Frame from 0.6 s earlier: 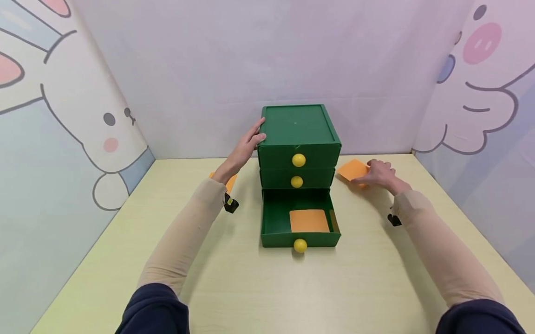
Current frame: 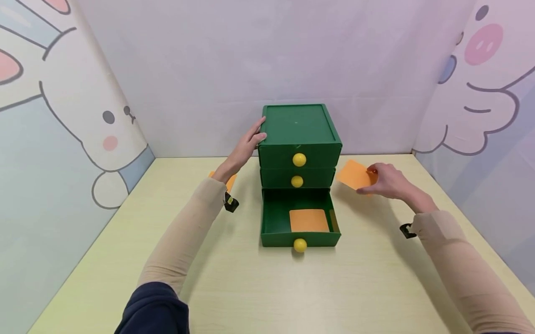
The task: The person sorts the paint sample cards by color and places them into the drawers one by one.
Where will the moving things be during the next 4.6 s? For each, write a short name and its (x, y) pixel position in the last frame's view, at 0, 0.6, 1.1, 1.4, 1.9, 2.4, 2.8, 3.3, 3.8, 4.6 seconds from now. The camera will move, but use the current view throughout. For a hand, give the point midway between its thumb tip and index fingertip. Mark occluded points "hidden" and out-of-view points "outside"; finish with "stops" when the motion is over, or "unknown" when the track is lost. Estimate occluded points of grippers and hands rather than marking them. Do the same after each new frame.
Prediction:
orange paint sample card: (357, 176) (362, 192) (342, 204) (325, 208) (307, 211) (297, 212) (296, 222) stops
right hand: (366, 182) (371, 204) (353, 216) (336, 218) (318, 222) (307, 223) (308, 214) (340, 130) (337, 125) unknown

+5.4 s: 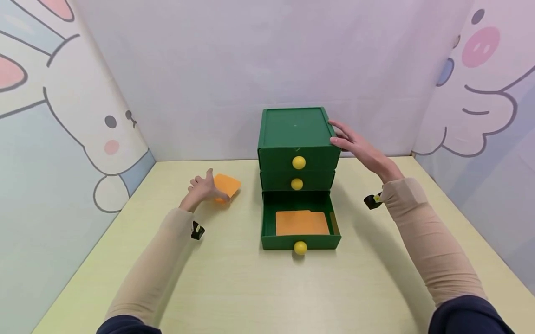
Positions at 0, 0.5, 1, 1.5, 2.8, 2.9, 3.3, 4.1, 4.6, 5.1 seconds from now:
orange paint sample card: (225, 187) (231, 197) (243, 206) (263, 211) (286, 217) (286, 217) (286, 217) (286, 210) (285, 202) (285, 198)
green drawer with yellow knob: (300, 225) (300, 225) (300, 225) (300, 225) (300, 225) (300, 225) (300, 225) (299, 216) (298, 208) (298, 202)
left hand: (217, 185) (225, 192) (237, 201) (258, 216) (303, 263) (306, 267) (310, 255) (308, 243) (306, 230) (305, 219)

